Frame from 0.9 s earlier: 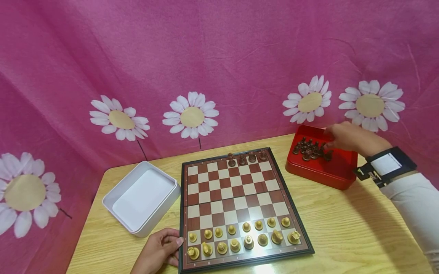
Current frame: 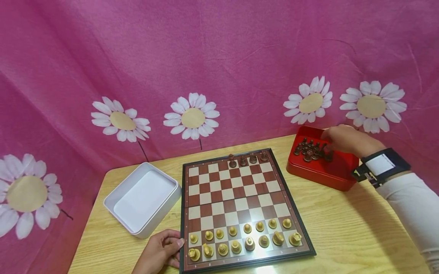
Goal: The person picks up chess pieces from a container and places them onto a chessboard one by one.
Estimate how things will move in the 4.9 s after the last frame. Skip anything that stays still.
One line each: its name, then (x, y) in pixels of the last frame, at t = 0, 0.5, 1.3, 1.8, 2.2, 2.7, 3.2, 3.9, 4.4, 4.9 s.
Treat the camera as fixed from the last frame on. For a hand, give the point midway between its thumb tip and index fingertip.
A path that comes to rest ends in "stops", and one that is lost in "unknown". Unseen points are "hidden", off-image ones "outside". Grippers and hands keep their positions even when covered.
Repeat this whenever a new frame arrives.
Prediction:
dark brown chess queen: (322, 152) (321, 151) (322, 151) (323, 149) (326, 141) (310, 135) (283, 133) (253, 139) (234, 144) (220, 151)
right hand: (321, 146) (322, 148) (322, 147) (321, 146) (323, 137) (307, 130) (284, 130) (256, 134) (237, 139) (221, 146)

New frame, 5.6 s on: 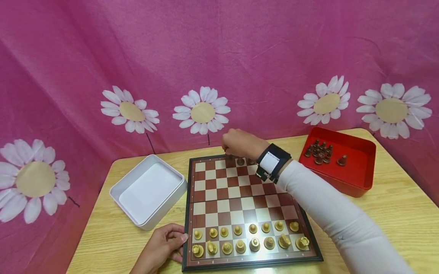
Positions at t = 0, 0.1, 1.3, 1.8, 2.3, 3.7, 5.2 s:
right hand: (228, 152) (228, 153) (230, 156) (229, 155) (240, 148) (311, 145) (337, 156)

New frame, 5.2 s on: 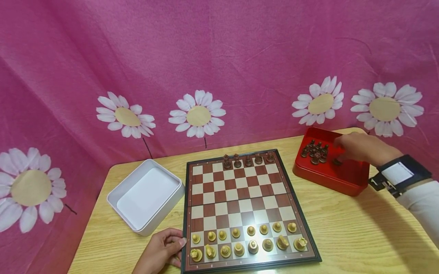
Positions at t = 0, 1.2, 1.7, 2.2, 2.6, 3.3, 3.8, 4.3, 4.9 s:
dark brown chess knight: (338, 161) (336, 160) (337, 156) (331, 146) (322, 145) (296, 140) (276, 141) (254, 142) (231, 146)
right hand: (333, 156) (336, 159) (334, 154) (328, 146) (321, 143) (296, 141) (275, 141) (255, 142) (233, 145)

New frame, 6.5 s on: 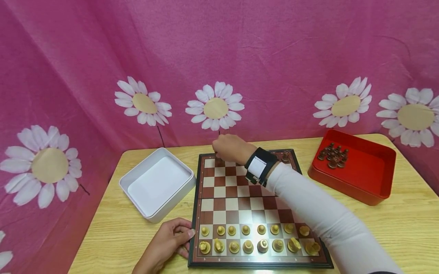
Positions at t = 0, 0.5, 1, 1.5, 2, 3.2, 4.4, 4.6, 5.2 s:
right hand: (220, 155) (220, 156) (221, 155) (221, 157) (229, 150) (280, 143) (333, 157) (337, 158) (340, 161)

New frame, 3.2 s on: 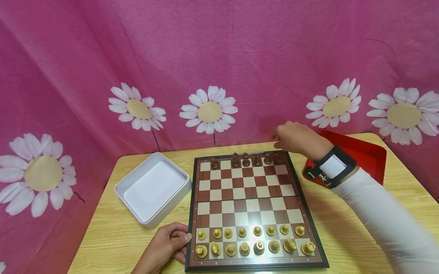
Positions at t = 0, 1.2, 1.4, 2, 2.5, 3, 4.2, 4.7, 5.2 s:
dark brown chess bishop: (334, 163) (334, 163) (334, 163) (334, 162) (334, 162) (336, 157) (321, 144) (289, 141) (259, 143)
right hand: (274, 145) (326, 157) (330, 158) (333, 160) (333, 158) (337, 154) (320, 142) (290, 139) (261, 140)

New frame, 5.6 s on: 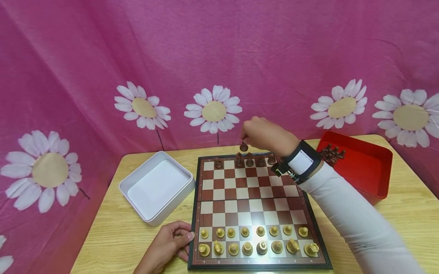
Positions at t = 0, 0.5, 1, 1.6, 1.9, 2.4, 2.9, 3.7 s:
dark brown chess bishop: (244, 145) (229, 153) (228, 159) (229, 162) stops
right hand: (246, 142) (232, 151) (232, 154) stops

